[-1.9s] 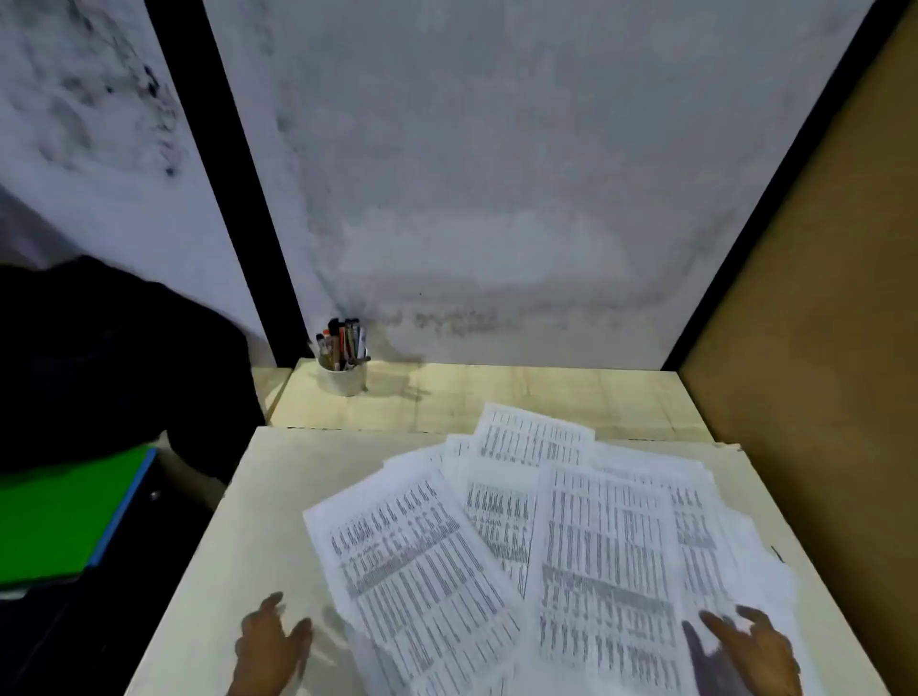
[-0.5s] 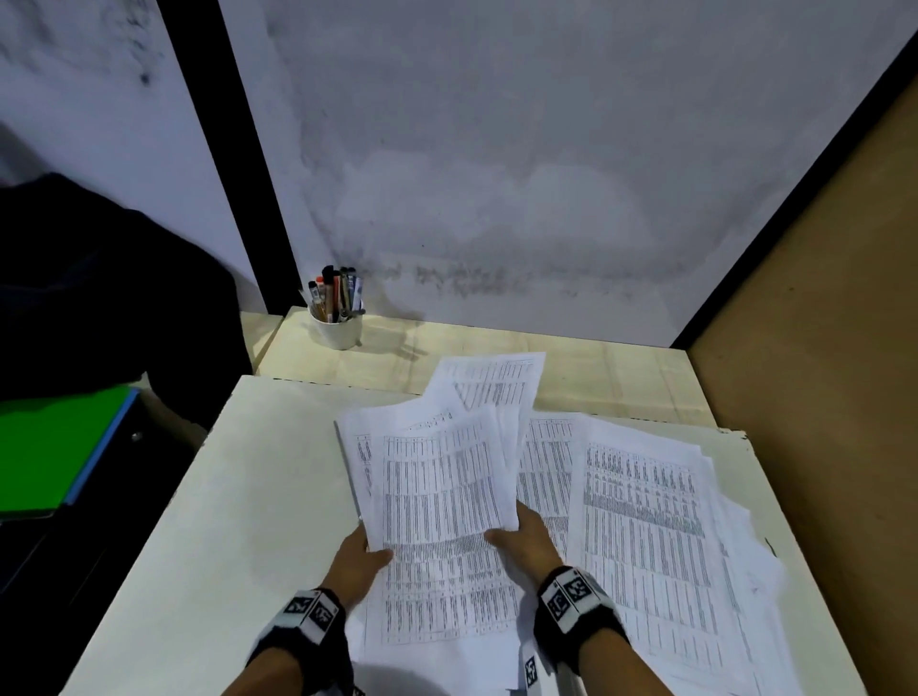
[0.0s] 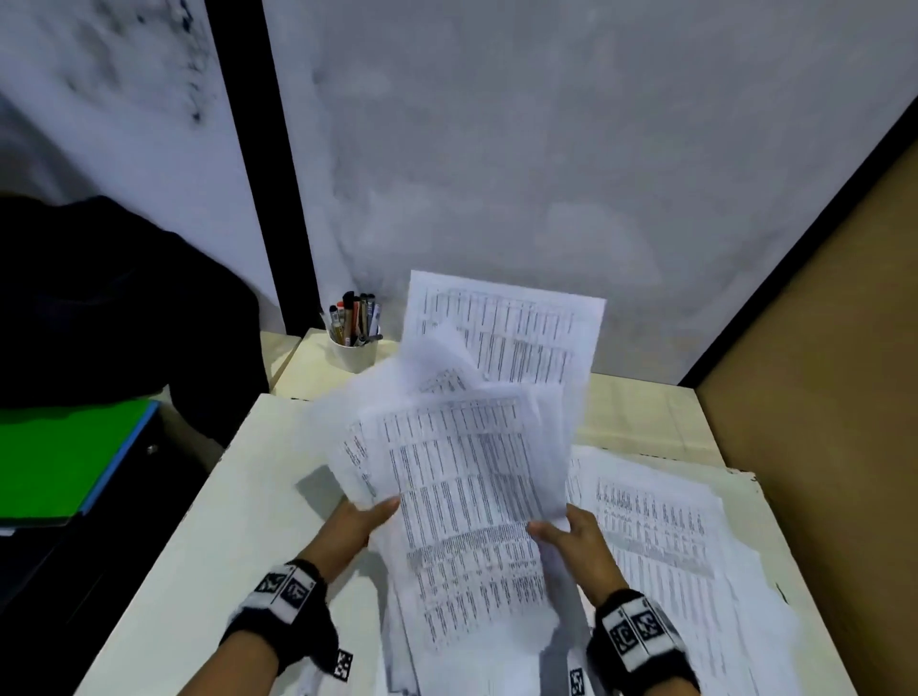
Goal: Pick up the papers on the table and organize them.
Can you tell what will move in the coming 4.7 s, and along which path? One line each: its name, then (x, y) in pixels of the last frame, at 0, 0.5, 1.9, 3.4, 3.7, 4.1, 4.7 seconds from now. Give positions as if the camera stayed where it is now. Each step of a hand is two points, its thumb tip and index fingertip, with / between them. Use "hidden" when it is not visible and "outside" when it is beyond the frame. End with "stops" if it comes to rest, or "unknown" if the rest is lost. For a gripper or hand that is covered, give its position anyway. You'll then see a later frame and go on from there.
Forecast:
stack of printed papers: (462, 495) (462, 475) (444, 487) (432, 508) (454, 507) (501, 483) (499, 518)
bunch of printed sheets: (660, 567) (660, 567) (659, 589) (815, 401) (597, 461) hidden hidden
left hand: (409, 492)/(401, 467) (407, 487)/(409, 440) (391, 489)/(389, 511) (388, 506)/(395, 514) (441, 483)/(454, 482) (374, 425)/(432, 457) (459, 493)/(447, 444)
right hand: (529, 517)/(526, 507) (519, 474)/(524, 451) (685, 642)/(763, 653) (872, 459)/(861, 457) (661, 496)/(650, 480) (588, 482)/(583, 465) (556, 463)/(561, 450)

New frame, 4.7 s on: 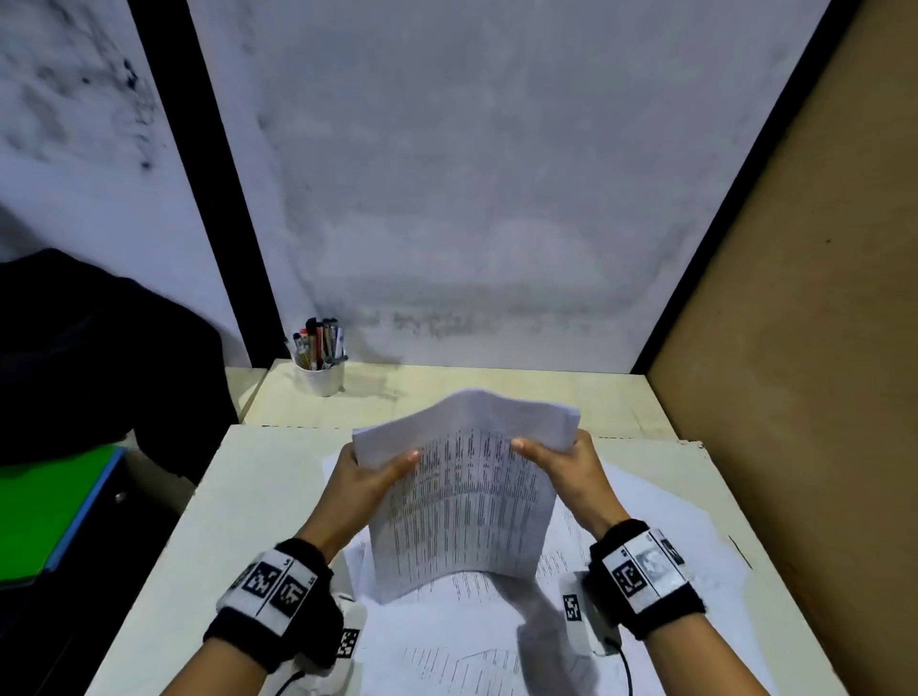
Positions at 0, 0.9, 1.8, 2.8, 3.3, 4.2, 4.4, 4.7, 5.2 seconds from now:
stack of printed papers: (465, 495) (379, 520) (324, 553) (425, 456) (410, 367) (418, 481) (417, 470) (423, 500) (431, 492)
bunch of printed sheets: (515, 527) (515, 527) (531, 486) hidden hidden hidden hidden hidden hidden
left hand: (421, 468)/(412, 436) (323, 527)/(322, 552) (271, 565)/(283, 569) (335, 516)/(345, 496) (342, 452)/(326, 463) (379, 474)/(368, 447) (356, 446)/(353, 438) (358, 508)/(360, 466) (374, 485)/(378, 450)
right hand: (511, 440)/(513, 427) (589, 574)/(631, 575) (601, 501)/(606, 497) (506, 493)/(501, 470) (495, 448)/(501, 438) (462, 448)/(466, 432) (476, 421)/(476, 416) (486, 472)/(478, 446) (481, 477)/(479, 440)

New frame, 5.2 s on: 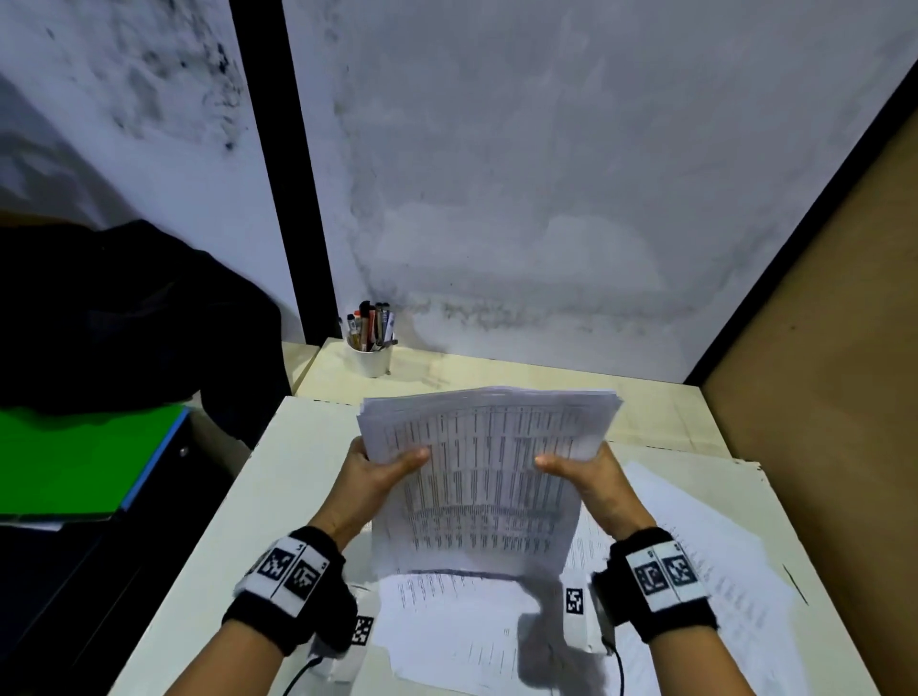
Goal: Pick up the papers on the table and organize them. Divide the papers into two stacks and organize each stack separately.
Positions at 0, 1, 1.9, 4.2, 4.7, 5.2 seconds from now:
stack of printed papers: (480, 481) (480, 487) (463, 500) (433, 505) (432, 516) (429, 533)
bunch of printed sheets: (724, 581) (724, 581) (645, 600) hidden hidden (605, 590)
left hand: (430, 467)/(431, 433) (435, 479)/(428, 463) (409, 500)/(395, 521) (377, 515)/(383, 532) (372, 526)/(378, 543) (371, 545)/(375, 566)
right hand: (532, 472)/(530, 434) (519, 485)/(522, 467) (659, 575)/(728, 586) unknown

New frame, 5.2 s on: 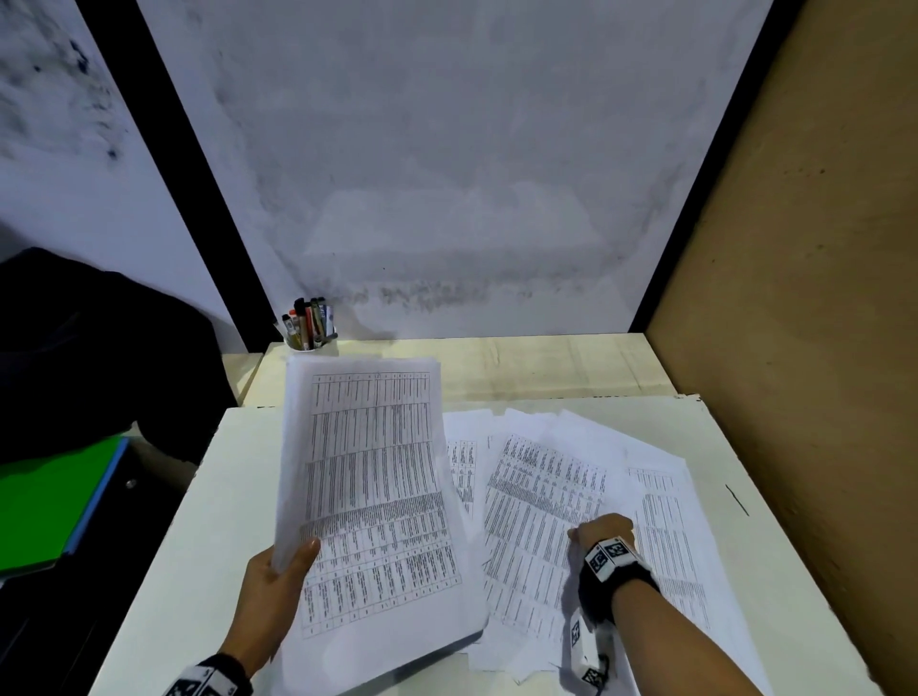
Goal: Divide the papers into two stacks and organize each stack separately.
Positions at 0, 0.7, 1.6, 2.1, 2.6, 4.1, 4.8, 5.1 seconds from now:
stack of printed papers: (376, 517) (367, 518) (426, 438) (405, 469) (409, 469) (387, 462) (389, 472) (385, 478)
bunch of printed sheets: (545, 538) (525, 523) hidden hidden hidden hidden hidden hidden
bunch of printed sheets: (671, 538) (671, 538) (671, 538) (671, 538) (671, 538) (671, 538) (556, 536) (556, 540)
left hand: (316, 540)/(323, 559) (304, 546)/(313, 563) (327, 436)/(360, 462) (345, 452)/(342, 416) (357, 471)/(364, 481) (333, 468)/(347, 486) (335, 482)/(353, 493) (331, 487)/(348, 494)
right hand: (580, 531)/(591, 532) (569, 529)/(575, 521) (509, 426)/(508, 401) (461, 419)/(461, 404) (478, 434)/(474, 428) (632, 546)/(695, 551) (628, 569)/(694, 585) (633, 566)/(664, 583)

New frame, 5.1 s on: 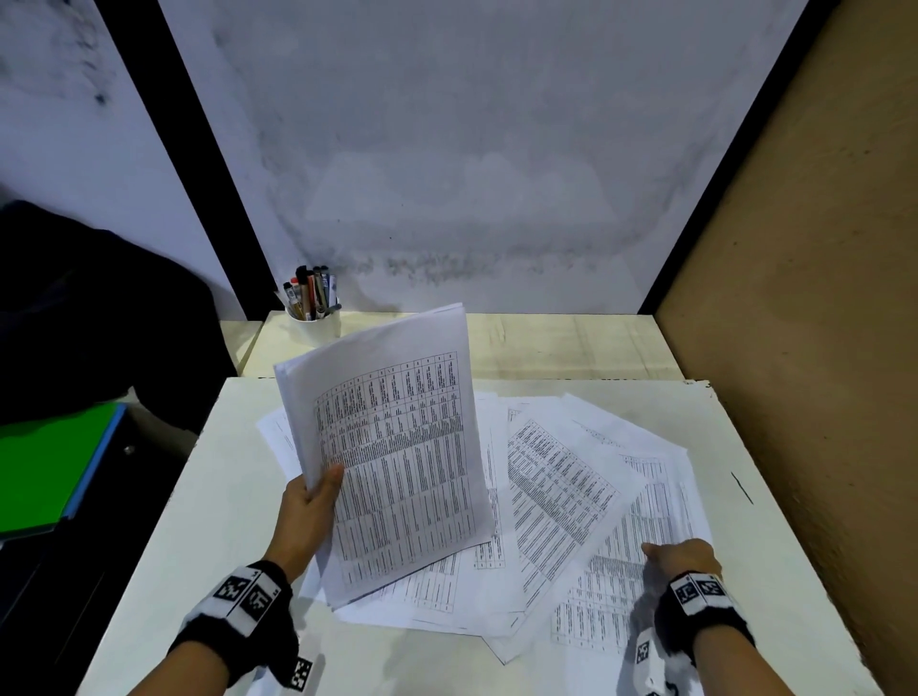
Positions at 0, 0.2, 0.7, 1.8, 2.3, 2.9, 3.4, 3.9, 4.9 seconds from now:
stack of printed papers: (393, 456) (389, 456) (375, 458) (374, 472) (365, 479) (363, 480) (359, 488) (384, 495) (450, 506)
bunch of printed sheets: (595, 542) (587, 541) (553, 526) (533, 508) (543, 487) (493, 472) (466, 449) (519, 434) hidden
left hand: (337, 464)/(355, 472) (334, 465)/(352, 474) (317, 468)/(337, 479) (314, 483)/(333, 494) (307, 492)/(326, 499) (304, 492)/(324, 502) (299, 499)/(321, 507) (326, 485)/(340, 489) (369, 472)/(390, 461)
right hand: (635, 549)/(665, 566) (650, 535)/(677, 542) (581, 506)/(599, 517) (545, 501)/(556, 506) (564, 477)/(574, 478) (516, 465)/(539, 475) (527, 472)/(532, 474) (612, 432)/(624, 428) (518, 431)/(522, 434)

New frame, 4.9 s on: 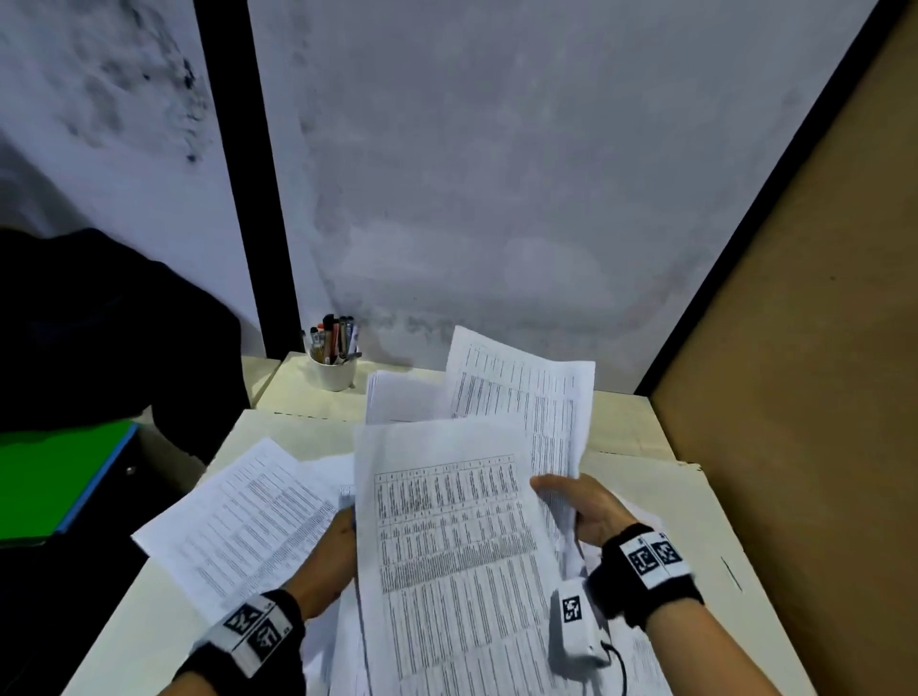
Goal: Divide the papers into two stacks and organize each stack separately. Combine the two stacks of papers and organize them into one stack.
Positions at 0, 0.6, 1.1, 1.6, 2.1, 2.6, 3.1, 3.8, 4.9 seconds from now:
stack of printed papers: (456, 552) (462, 528) (463, 499) (452, 484) (448, 487) (489, 456) (484, 470) (507, 484) (546, 486)
bunch of printed sheets: (241, 531) (241, 531) (241, 531) (241, 531) (241, 531) (267, 543) (318, 577) (349, 591) (339, 563)
left hand: (386, 509)/(404, 502) (412, 491)/(410, 481) (420, 489)/(410, 454) (389, 409)/(410, 402) (407, 456)/(406, 453) (240, 545)/(143, 564) (302, 574)/(240, 522) (317, 582)/(275, 547) (289, 543)/(283, 539)
right hand: (525, 487)/(527, 491) (517, 492)/(524, 469) (512, 478)/(521, 448) (547, 402)/(517, 409) (487, 474)/(494, 447) (526, 458)/(527, 454) (518, 473)/(522, 473) (542, 487)/(545, 489) (579, 486)/(585, 493)

